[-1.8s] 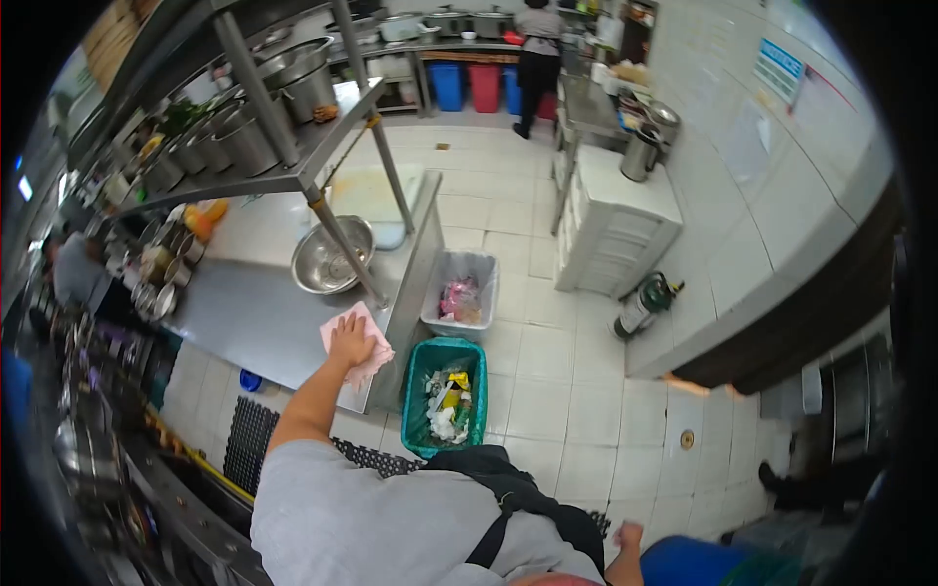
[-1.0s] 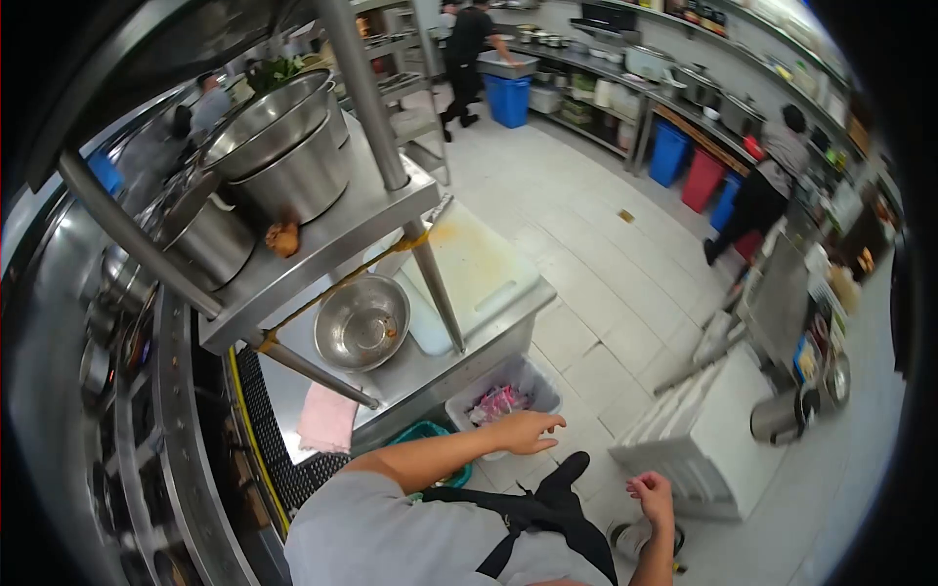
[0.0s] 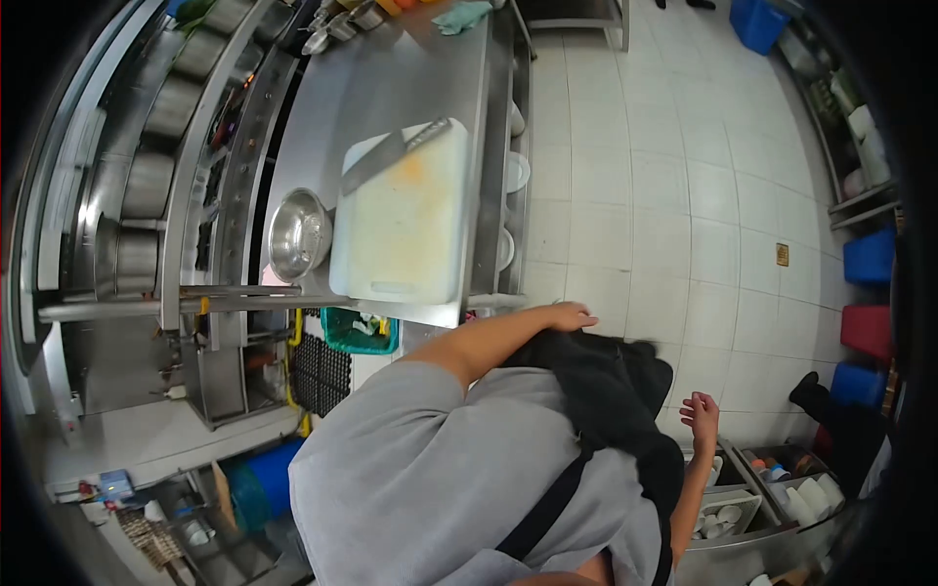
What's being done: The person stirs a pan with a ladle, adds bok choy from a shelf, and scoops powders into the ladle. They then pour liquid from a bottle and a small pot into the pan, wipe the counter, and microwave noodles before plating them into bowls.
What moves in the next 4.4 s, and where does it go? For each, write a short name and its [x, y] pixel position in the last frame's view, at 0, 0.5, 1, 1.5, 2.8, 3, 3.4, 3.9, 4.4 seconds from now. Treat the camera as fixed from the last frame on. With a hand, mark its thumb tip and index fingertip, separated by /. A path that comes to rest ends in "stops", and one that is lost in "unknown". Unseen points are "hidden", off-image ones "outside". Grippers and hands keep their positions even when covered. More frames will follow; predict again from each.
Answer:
left hand: [593, 315]/[582, 315] [668, 239]/[656, 245] [747, 147]/[734, 146] [832, 144]/[825, 148] unknown
right hand: [695, 391]/[692, 390] [812, 283]/[809, 284] [869, 243]/[865, 245] unknown

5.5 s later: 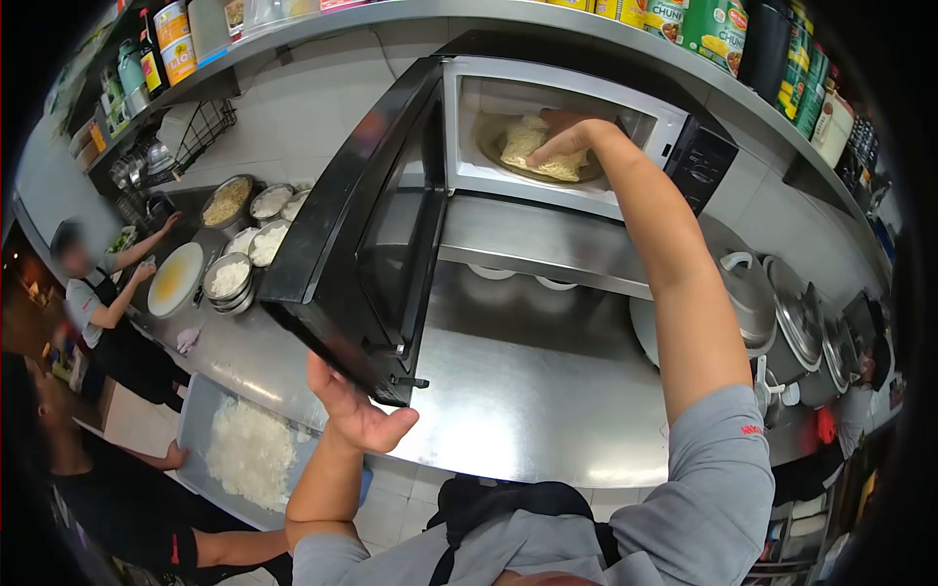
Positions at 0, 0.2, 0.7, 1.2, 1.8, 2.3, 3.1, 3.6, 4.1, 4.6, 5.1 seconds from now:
black microwave door: [366, 242] [373, 239] [515, 214] hidden hidden hidden hidden hidden hidden hidden hidden
clear plastic noodle bag: [554, 155] [563, 158] [634, 432] outside outside hidden hidden hidden hidden hidden hidden
clear plastic noodle bag: [523, 145] [533, 145] [598, 436] outside outside hidden hidden hidden hidden hidden hidden
left hand: [419, 409]/[318, 331] [412, 403]/[310, 331] [577, 359]/[566, 283] [751, 388]/[762, 341] outside unknown
right hand: [543, 160]/[545, 124] [549, 154]/[548, 120] [644, 416]/[620, 404] outside outside outside unknown

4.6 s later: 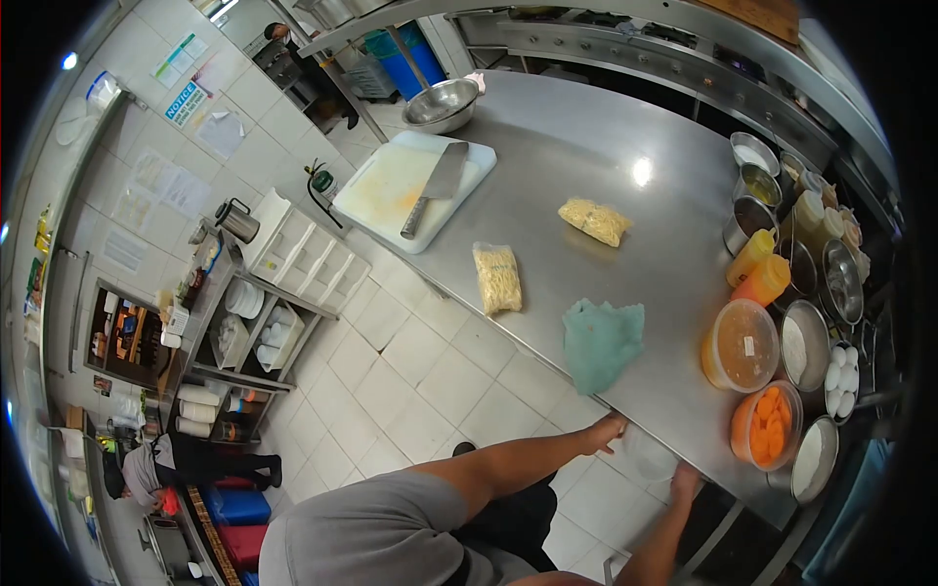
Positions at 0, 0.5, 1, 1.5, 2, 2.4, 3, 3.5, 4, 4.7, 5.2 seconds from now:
clear plastic noodle bag: [595, 221] [595, 221] [595, 221] [595, 221] [595, 221] [582, 218] [613, 192] [650, 150] [664, 185] [665, 162] [678, 145]
clear plastic noodle bag: [498, 278] [498, 278] [498, 278] [498, 278] [498, 278] [500, 285] [511, 225] [511, 242] stops
white bowl: [649, 451] [545, 467] [478, 281] [654, 160] [662, 178] stops
white bowl: [643, 456] [535, 476] [448, 260] [535, 161] [546, 155] stops
left hand: [633, 402]/[630, 404] [501, 431]/[524, 446] [405, 266]/[436, 260] [509, 164]/[513, 171] [524, 279]/[538, 238] [485, 289]/[515, 267] [511, 223]/[516, 219] [540, 173]/[541, 151] [639, 164]/[644, 163] [665, 131]/[672, 145] [667, 113]/[675, 111]
right hand: [687, 449]/[695, 443] [570, 474]/[574, 459] [519, 266]/[525, 237] [674, 185]/[677, 177] [640, 222]/[652, 220] [581, 226]/[598, 197] [629, 168]/[625, 178] [658, 130]/[665, 131] [702, 160]/[704, 168] [702, 166]/[704, 165] [695, 120]/[700, 134]

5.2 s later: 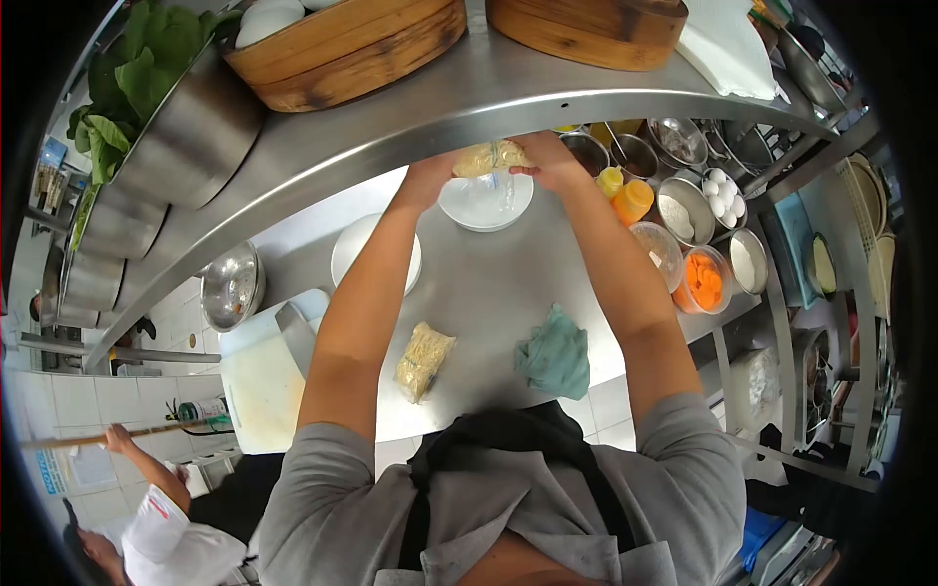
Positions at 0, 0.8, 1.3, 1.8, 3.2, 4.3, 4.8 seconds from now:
clear plastic noodle bag: [491, 160] [460, 152] [366, 361] [358, 355] [291, 333] [282, 226] [285, 212]
clear plastic noodle bag: [424, 360] [424, 360] [418, 362] [392, 320] [365, 225] [338, 244] [334, 224]
left hand: [471, 142]/[470, 129] [473, 147]/[453, 128] [385, 373]/[360, 343] [363, 321]/[356, 321] [255, 272]/[255, 279] [293, 228]/[287, 225] [293, 212]/[284, 208]
right hand: [500, 129]/[503, 132] [482, 118]/[476, 121] [436, 368]/[416, 343] [382, 289]/[387, 283] [340, 183]/[352, 158] [336, 207]/[351, 205] [331, 188]/[349, 185]

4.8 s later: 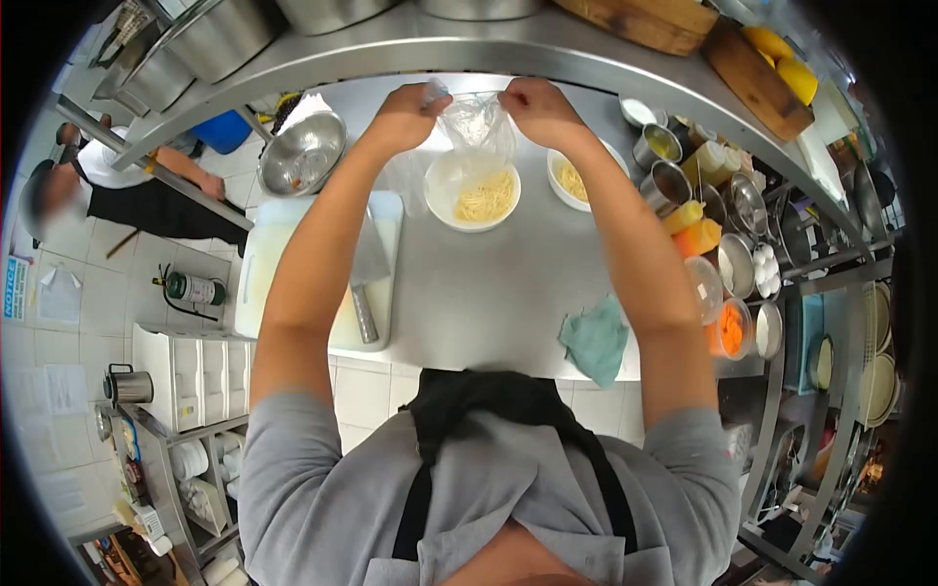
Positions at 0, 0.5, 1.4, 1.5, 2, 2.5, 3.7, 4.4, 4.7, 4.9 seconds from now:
clear plastic noodle bag: [434, 97] [353, 210] [342, 338] [343, 339] [356, 416] [357, 450] [325, 502] [309, 474] [277, 458] [237, 415]
clear plastic noodle bag: [476, 129] [369, 159] [361, 302] [362, 302] [374, 377] [366, 416] [317, 475] [272, 454] [240, 441] [208, 399]
white bowl: [585, 174] [585, 174] [585, 174] [585, 174] [586, 171] [555, 160] stops
portion of yellow noodles: [570, 180] [570, 180] [588, 160] [559, 167] stops
left hand: [452, 97]/[437, 92] [281, 133]/[297, 131] [297, 268]/[308, 278] [301, 271]/[311, 280] [311, 356]/[328, 374] [303, 419]/[319, 434] [248, 468]/[263, 476] [197, 507]/[211, 509] [169, 512]/[178, 513] [158, 478]/[165, 475]
right hand: [502, 96]/[513, 103] [486, 176]/[484, 164] [621, 124]/[619, 101] [616, 131]/[619, 107] [611, 189]/[623, 180] [519, 218]/[517, 218] [465, 130]/[467, 137] [199, 407]/[207, 462] [164, 450]/[179, 478] [195, 479]/[163, 451]

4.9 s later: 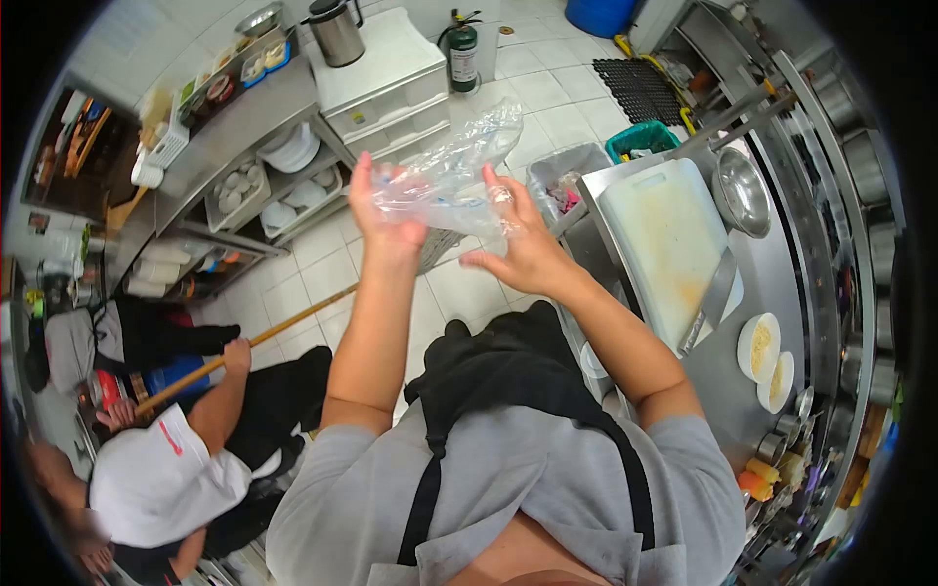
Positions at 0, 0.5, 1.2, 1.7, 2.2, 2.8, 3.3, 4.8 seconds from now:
clear plastic noodle bag: [440, 198] [471, 114] [547, 106] [577, 189] [577, 189] hidden hidden hidden
clear plastic noodle bag: [459, 158] [479, 113] [555, 108] [583, 190] [583, 190] hidden hidden hidden
left hand: [365, 148]/[384, 162] [530, 93]/[539, 108] [600, 50]/[610, 79] outside/[567, 12] [518, 20]/[512, 20] [624, 16]/[618, 25] [712, 16]/[712, 24] [763, 31]/[763, 36]
right hand: [475, 245]/[489, 163] [525, 133]/[527, 118] [588, 69]/[595, 64] [608, 158]/[607, 172] [637, 118]/[640, 129] [673, 54]/[674, 61] [723, 45]/[721, 48] [758, 30]/[756, 32]

